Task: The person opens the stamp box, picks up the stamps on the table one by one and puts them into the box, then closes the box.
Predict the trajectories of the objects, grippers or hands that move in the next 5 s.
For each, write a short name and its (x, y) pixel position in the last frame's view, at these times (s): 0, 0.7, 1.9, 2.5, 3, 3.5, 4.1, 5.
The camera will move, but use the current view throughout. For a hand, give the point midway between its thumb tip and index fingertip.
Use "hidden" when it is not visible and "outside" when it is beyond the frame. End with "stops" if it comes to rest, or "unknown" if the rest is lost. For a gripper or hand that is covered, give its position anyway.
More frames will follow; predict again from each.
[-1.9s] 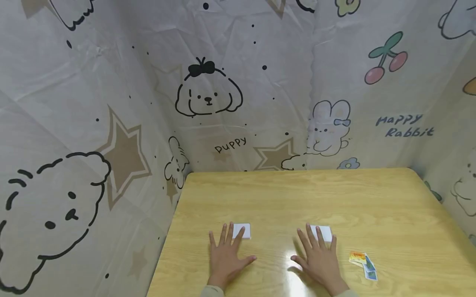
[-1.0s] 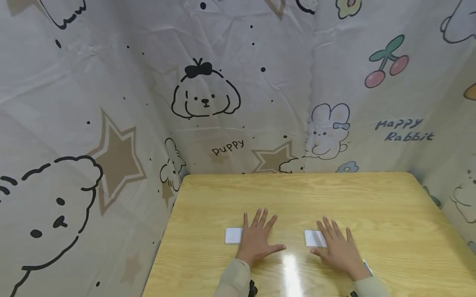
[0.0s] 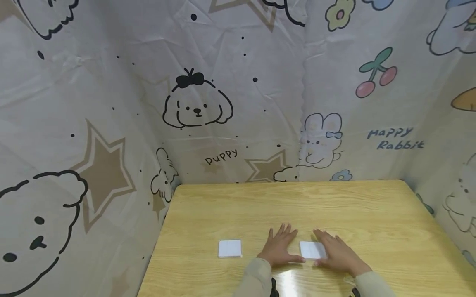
clear plastic box lid: (313, 250) (313, 249) (316, 254) (319, 282) (318, 289) stops
right hand: (311, 243) (312, 248) (316, 254) (319, 279) (318, 285) (321, 279) (335, 269) (320, 258)

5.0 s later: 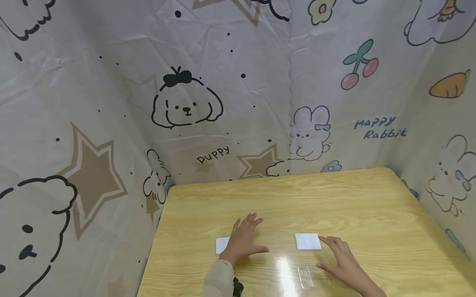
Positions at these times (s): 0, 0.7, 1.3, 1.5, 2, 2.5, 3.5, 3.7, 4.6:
clear plastic box lid: (223, 245) (223, 245) (223, 245) (223, 245) (223, 245) (227, 244) (227, 244) (227, 244) (229, 265)
left hand: (265, 231) (227, 238) (222, 242) stops
right hand: (314, 248) (287, 242) (261, 240) (252, 240) (234, 241) (231, 241) (231, 240) (232, 240) (233, 263)

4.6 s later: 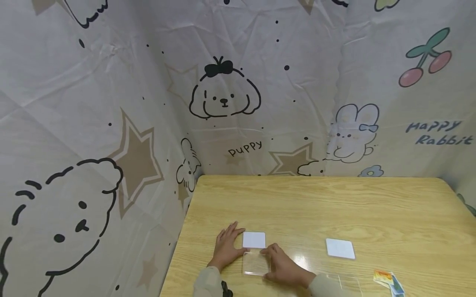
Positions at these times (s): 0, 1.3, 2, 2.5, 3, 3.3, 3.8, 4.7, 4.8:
clear plastic box lid: (256, 262) (256, 279) stops
left hand: (246, 236) (247, 236) (255, 223) (287, 214) (313, 222) unknown
right hand: (260, 261) (260, 272) (288, 255) (329, 241) (380, 252) (388, 266) (392, 278) (381, 275) (381, 274)

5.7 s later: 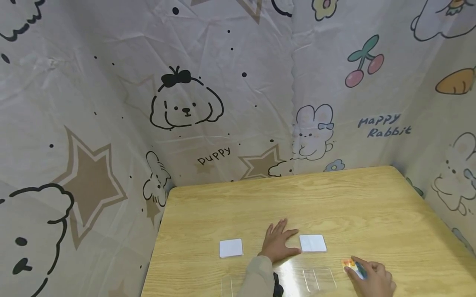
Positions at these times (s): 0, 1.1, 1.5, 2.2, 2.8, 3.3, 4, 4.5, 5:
orange and yellow stamp: (350, 263) (347, 263) (346, 261) (329, 241) (310, 237) (307, 240) stops
right hand: (346, 257) (349, 261) (346, 257) (330, 240) (312, 234) (307, 235) stops

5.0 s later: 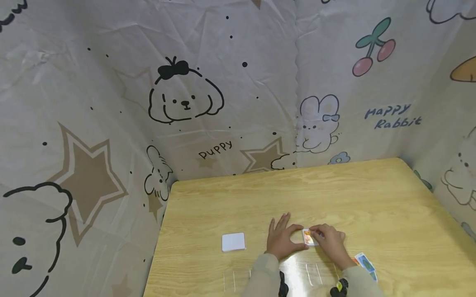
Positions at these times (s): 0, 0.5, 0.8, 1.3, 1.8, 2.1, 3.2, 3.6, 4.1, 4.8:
right hand: (308, 230) (331, 238) (346, 248) (351, 259) (349, 260) stops

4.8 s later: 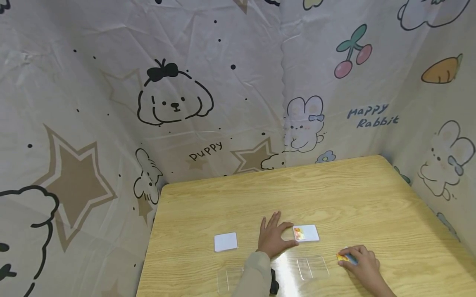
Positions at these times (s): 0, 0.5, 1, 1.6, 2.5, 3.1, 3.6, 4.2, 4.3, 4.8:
orange and yellow stamp: (343, 258) (343, 257) (343, 258) (342, 256) (337, 254) (334, 250) stops
right hand: (336, 255) (334, 253) (335, 255) (335, 253) (331, 251) (327, 247) (336, 251) (331, 250) stops

